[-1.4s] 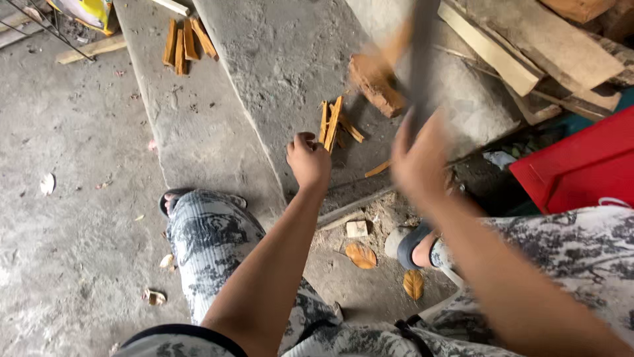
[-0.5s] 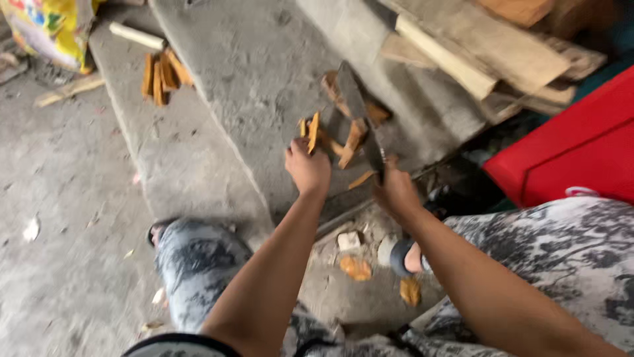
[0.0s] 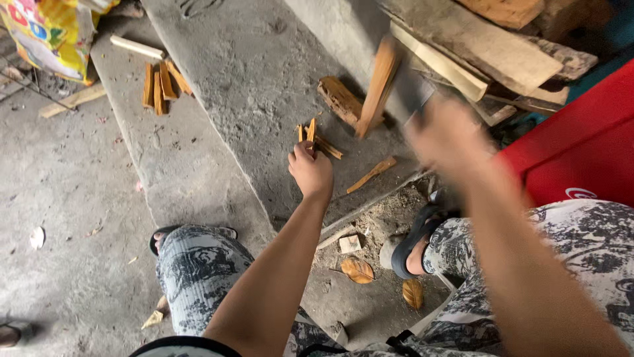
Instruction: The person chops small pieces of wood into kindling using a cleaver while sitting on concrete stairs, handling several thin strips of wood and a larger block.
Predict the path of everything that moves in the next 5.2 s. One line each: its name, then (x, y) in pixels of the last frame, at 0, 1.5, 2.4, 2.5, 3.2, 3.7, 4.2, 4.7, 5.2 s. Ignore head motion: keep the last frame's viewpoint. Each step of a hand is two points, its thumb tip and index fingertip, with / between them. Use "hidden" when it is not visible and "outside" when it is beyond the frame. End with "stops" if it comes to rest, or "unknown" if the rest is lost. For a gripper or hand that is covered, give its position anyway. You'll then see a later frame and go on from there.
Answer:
steel cleaver: (396, 64) (345, 134) (367, 100) (391, 62) (353, 145) (356, 151) (350, 135) (348, 152) (353, 148)
orange wood piece with brown side: (377, 87) (344, 151) (361, 102) (385, 40) (358, 125) (364, 120) (345, 132) (341, 144) (349, 112)
left hand: (316, 156)/(308, 146) (302, 141)/(302, 141) (307, 138)/(294, 134) (301, 140)/(290, 136) (355, 122)/(339, 115) (357, 107)/(354, 110) (345, 107)/(324, 100) (282, 124)/(274, 129) (351, 115)/(327, 106)
right hand: (414, 129)/(418, 129) (363, 184)/(371, 175) (378, 150)/(386, 143) (389, 116)/(399, 115) (359, 173)/(367, 179) (359, 173)/(368, 177) (361, 172)/(367, 175) (355, 177)/(370, 167) (359, 168)/(369, 167)

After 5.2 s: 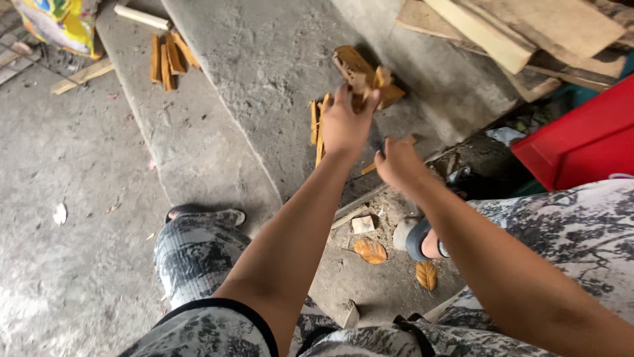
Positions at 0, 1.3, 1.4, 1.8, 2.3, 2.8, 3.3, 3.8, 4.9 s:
steel cleaver: (372, 131) (392, 81) (398, 69) (391, 84) (387, 79) (405, 62) (476, 37) (401, 55) (383, 133)
orange wood piece with brown side: (371, 91) (353, 118) (361, 117) (369, 117) (370, 116) (383, 110) (414, 34) (381, 111) (378, 128)
left hand: (373, 95)/(346, 85) (360, 121)/(349, 105) (364, 121)/(358, 109) (374, 118)/(363, 114) (376, 118)/(362, 116) (376, 119)/(367, 107) (343, 127)/(342, 117) (335, 139)/(328, 117) (337, 129)/(328, 107)
right hand: (379, 153)/(390, 151) (405, 150)/(408, 150) (408, 146)/(411, 150) (406, 157)/(410, 148) (403, 158)/(407, 150) (425, 141)/(435, 135) (459, 82)/(467, 76) (415, 128)/(421, 126) (388, 161)/(395, 163)

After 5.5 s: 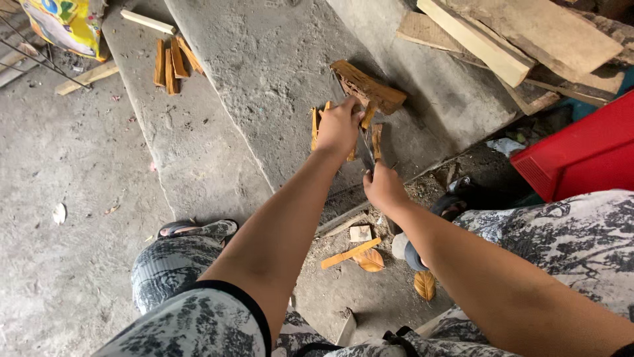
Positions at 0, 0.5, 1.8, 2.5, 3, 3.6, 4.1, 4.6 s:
steel cleaver: (366, 144) (365, 138) (338, 139) (342, 132) (344, 157) (370, 116) (392, 145) (392, 170)
orange wood piece with brown side: (365, 117) (356, 132) (375, 150) (325, 164) (312, 140) (343, 150) stops
left hand: (359, 111)/(357, 104) (318, 108)/(308, 100) (371, 157)/(366, 153) (307, 142)/(301, 141) (294, 120)/(288, 121) (300, 168)/(302, 176) (356, 271)/(351, 271) (361, 288)/(369, 275)
right hand: (366, 172)/(374, 171) (365, 174)/(369, 174) (360, 198)/(366, 199) (358, 185)/(365, 184) (358, 202)/(365, 205) (376, 177)/(380, 181) (384, 159)/(385, 161) (383, 165)/(382, 168)

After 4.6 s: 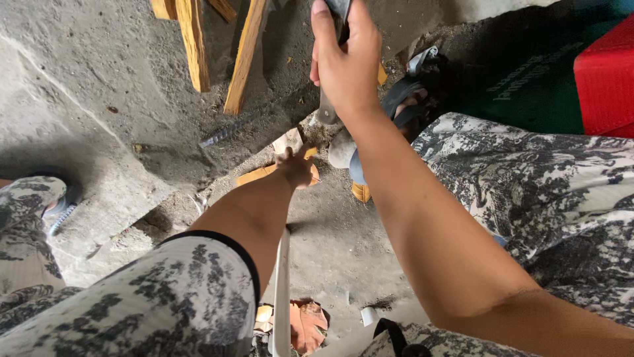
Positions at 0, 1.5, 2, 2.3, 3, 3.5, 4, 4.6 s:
orange wood stick: (272, 170) (272, 62) (287, 62) (271, 50) (280, 86) (278, 88) hidden hidden
left hand: (304, 178)/(312, 158) outside outside outside outside outside outside outside
right hand: (317, 5)/(316, 12) (360, 97)/(349, 91) (369, 78)/(373, 62) (379, 86)/(370, 59) (349, 68)/(344, 65) (362, 57)/(365, 36) (354, 43)/(358, 11) (344, 66)/(351, 35)

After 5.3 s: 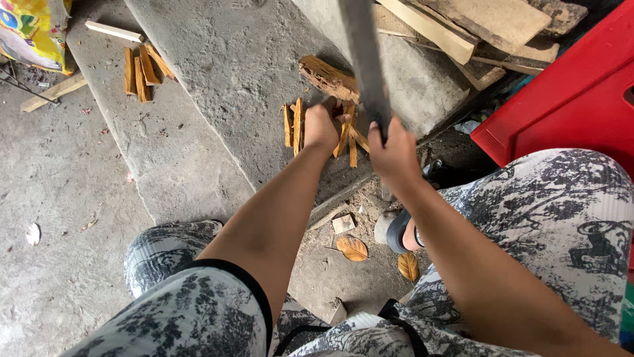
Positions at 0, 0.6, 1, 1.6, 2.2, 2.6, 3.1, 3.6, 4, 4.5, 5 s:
steel cleaver: (367, 55) (376, 58) (348, 63) (350, 59) (365, 55) (346, 59) (365, 54) (357, 39) (324, 86) (342, 87) (340, 82)
orange wood stick: (345, 124) (344, 123) (343, 127) (343, 129) (341, 126) (345, 129) (349, 107) (343, 110) (341, 141) (346, 131) (344, 130)
left hand: (345, 117)/(340, 106) (343, 115)/(339, 104) (328, 121)/(338, 104) (341, 119)/(336, 114) (338, 117)/(337, 111) (340, 114)/(340, 109) (336, 101)/(338, 91) (321, 139)/(313, 124) (310, 148)/(300, 140) (312, 150)/(303, 143) (307, 153)/(301, 146)
right hand: (374, 125)/(377, 123) (374, 125)/(377, 128) (364, 138)/(363, 135) (368, 130)/(370, 134) (369, 123)/(369, 125) (366, 127)/(372, 123) (370, 123)/(371, 118) (371, 110)/(379, 109) (351, 143)/(359, 141) (359, 137)/(365, 137) (355, 143)/(362, 144)

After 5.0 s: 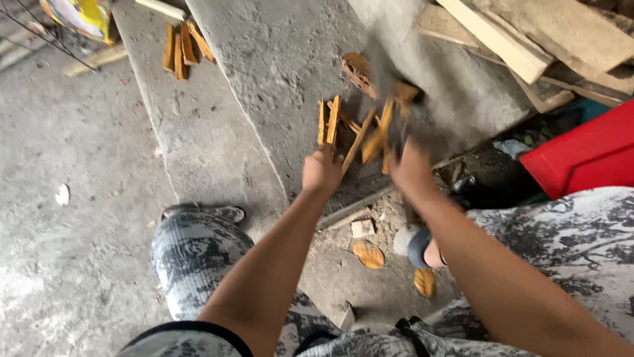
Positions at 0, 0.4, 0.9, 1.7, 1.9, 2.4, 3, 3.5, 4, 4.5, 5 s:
steel cleaver: (386, 84) (384, 128) (422, 131) (416, 141) (419, 134) (431, 115) (454, 45) (417, 57) (404, 64) (406, 58) (424, 44)
orange wood stick: (379, 134) (390, 180) (402, 232) (394, 221) (391, 218) (383, 208) (408, 130) (414, 146) (390, 137) (392, 124) (390, 123)
left hand: (340, 155)/(333, 146) (350, 173)/(343, 166) (396, 224)/(392, 228) (420, 233)/(419, 229) (414, 245)/(414, 240) (363, 200)/(344, 174) (360, 156)/(361, 151) (419, 139)/(412, 114) (377, 127)/(384, 109) (386, 129)/(388, 119) (390, 125)/(388, 113)
right hand: (394, 151)/(400, 153) (394, 173)/(400, 179) (420, 163)/(422, 165) (414, 165)/(413, 166) (417, 165)/(416, 163) (434, 171)/(441, 157) (436, 129)/(432, 124) (409, 141)/(414, 126) (422, 144)/(431, 135) (416, 140)/(428, 128) (423, 126)/(436, 115)

